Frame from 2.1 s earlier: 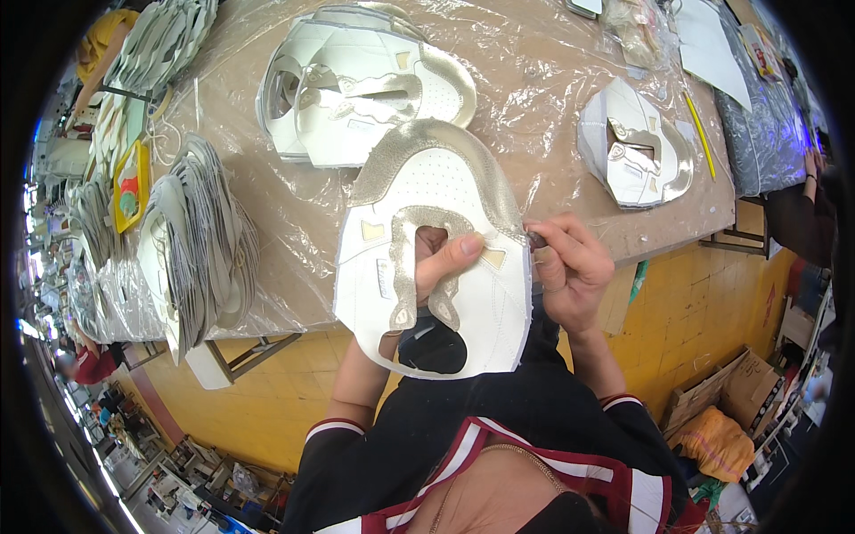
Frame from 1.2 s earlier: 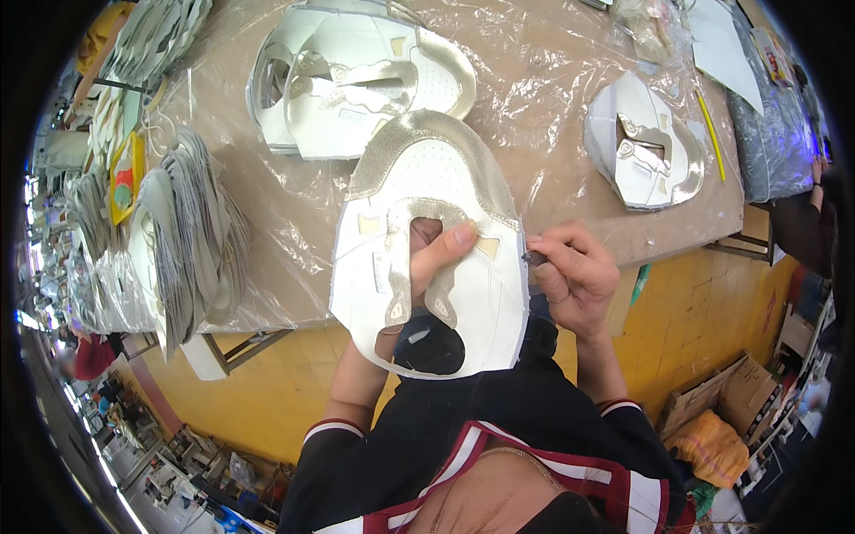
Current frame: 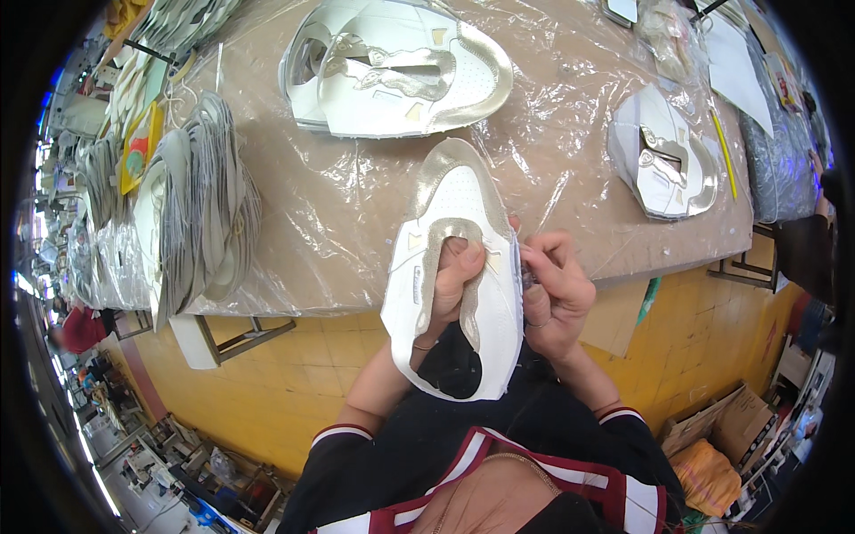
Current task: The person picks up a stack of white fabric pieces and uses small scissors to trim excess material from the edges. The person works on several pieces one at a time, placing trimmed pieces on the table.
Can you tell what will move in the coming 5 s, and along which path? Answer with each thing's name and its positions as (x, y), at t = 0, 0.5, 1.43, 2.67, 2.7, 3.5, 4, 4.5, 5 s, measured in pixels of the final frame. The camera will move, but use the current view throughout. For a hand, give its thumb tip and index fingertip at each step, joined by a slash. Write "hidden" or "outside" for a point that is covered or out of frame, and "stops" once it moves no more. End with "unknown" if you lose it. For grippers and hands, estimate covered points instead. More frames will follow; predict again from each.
white and gold shoe upper: (454, 260) (447, 264) (432, 255) (442, 253) (441, 252) (531, 184) (517, 185) (529, 203) (519, 220)
small thread snips: (528, 278) (530, 271) (559, 267) (574, 260) (578, 258) (645, 237) (633, 242) (518, 246) (526, 244)
left hand: (476, 241)/(508, 224) (483, 260)/(483, 194) (486, 261)/(479, 238) (484, 224)/(469, 249) (484, 224)/(470, 245) (434, 231)/(473, 200) (469, 234)/(484, 205) (477, 231)/(482, 207) (490, 243)/(492, 234)
right hand: (514, 291)/(511, 253) (529, 288)/(513, 241) (545, 277)/(553, 244) (537, 267)/(543, 219) (535, 265)/(539, 222) (618, 223)/(615, 196) (605, 221)/(631, 187) (521, 262)/(517, 226) (526, 259)/(517, 229)

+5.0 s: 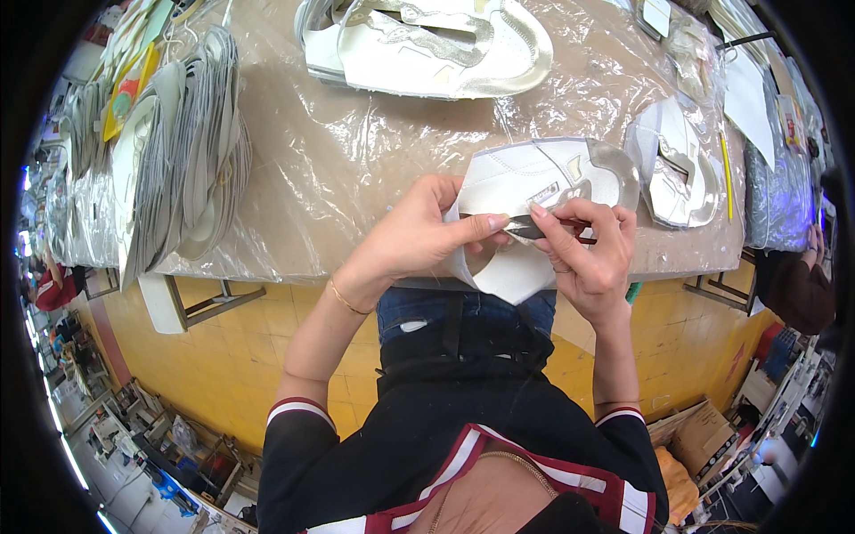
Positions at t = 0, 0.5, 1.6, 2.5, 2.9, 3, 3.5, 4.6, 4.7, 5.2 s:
white and gold shoe upper: (537, 203) (529, 217) (519, 258) (491, 216) (523, 240) (521, 244) (533, 247) (512, 246) stops
small thread snips: (541, 228) (549, 238) (620, 235) (587, 275) (595, 206) (567, 204) (599, 203) (573, 222) (567, 221) (569, 206)
left hand: (507, 222)/(505, 213) (516, 237)/(521, 200) (462, 249)/(481, 212) (439, 171)/(450, 155) (511, 221)/(515, 201) (511, 223)/(518, 206) (529, 236)/(529, 218) (501, 183)/(515, 210) (505, 185)/(519, 216) (496, 155)/(519, 195)
right hand: (537, 245)/(535, 211) (543, 254)/(540, 224) (591, 217)/(611, 189) (566, 260)/(576, 248) (590, 229)/(603, 176) (568, 226)/(576, 175) (588, 212)/(599, 179) (561, 237)/(570, 198) (554, 236)/(563, 199) (561, 199)/(560, 160)

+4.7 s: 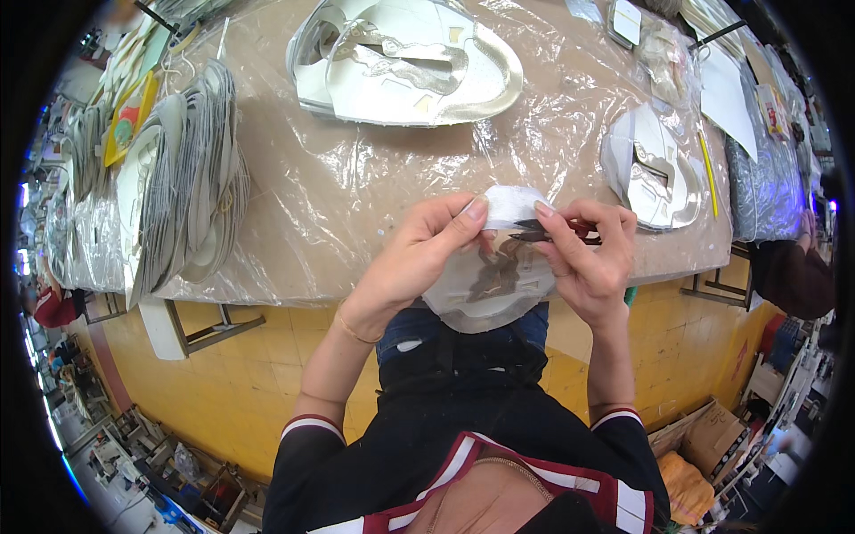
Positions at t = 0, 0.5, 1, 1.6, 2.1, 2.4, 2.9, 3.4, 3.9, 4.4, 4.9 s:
white and gold shoe upper: (494, 260) (491, 261) (509, 254) (487, 277) (488, 287) (487, 289) (485, 303) (481, 304) (492, 261) (498, 218) (518, 218)
small thread snips: (545, 232) (549, 218) (585, 197) (538, 223) (541, 236) (543, 235) (526, 245) (522, 246) (615, 219) (609, 233) (624, 225)
left hand: (483, 203)/(499, 231) (474, 175)/(499, 212) (468, 206)/(481, 196) (477, 230)/(502, 217) (486, 251)/(511, 241) (492, 252)/(511, 240) (502, 265)/(522, 254) (501, 266)/(519, 250) (451, 196)/(457, 176) (394, 168)/(414, 175) (400, 170)/(413, 175)
right hand: (535, 248)/(539, 212) (542, 213)/(536, 176) (566, 197)/(580, 167) (526, 241)/(534, 205) (532, 250)/(537, 223) (537, 246)/(543, 222) (518, 260)/(519, 230) (519, 258)/(518, 233) (599, 234)/(598, 191) (580, 220)/(578, 217) (597, 213)/(597, 209)

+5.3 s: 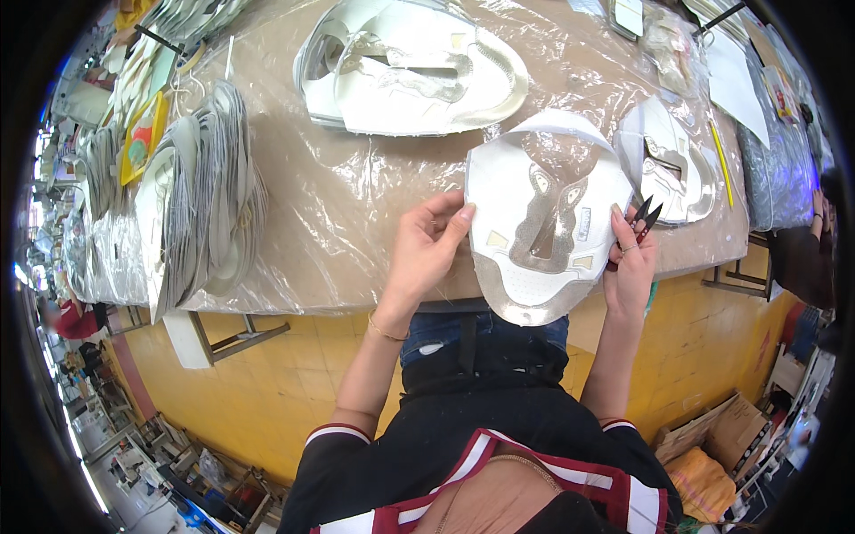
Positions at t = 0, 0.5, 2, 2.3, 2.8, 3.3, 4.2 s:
white and gold shoe upper: (548, 218) (548, 211) (538, 205) (606, 238) (690, 151) (686, 163) (686, 163)
small thread snips: (643, 222) (646, 226) (640, 224) (669, 239) (673, 240) (675, 242) (679, 278)
left hand: (472, 211)/(469, 195) (464, 209)/(472, 205) (455, 215)/(464, 208) (512, 288)/(519, 273) (524, 298)/(529, 279) (558, 299)/(568, 283) (662, 239)/(669, 235)
right hand: (617, 215)/(616, 206) (619, 215)/(623, 213) (619, 213)/(611, 218) (661, 213)/(661, 201) (712, 109)/(716, 102) (671, 223)/(671, 235) (669, 267)/(685, 255)

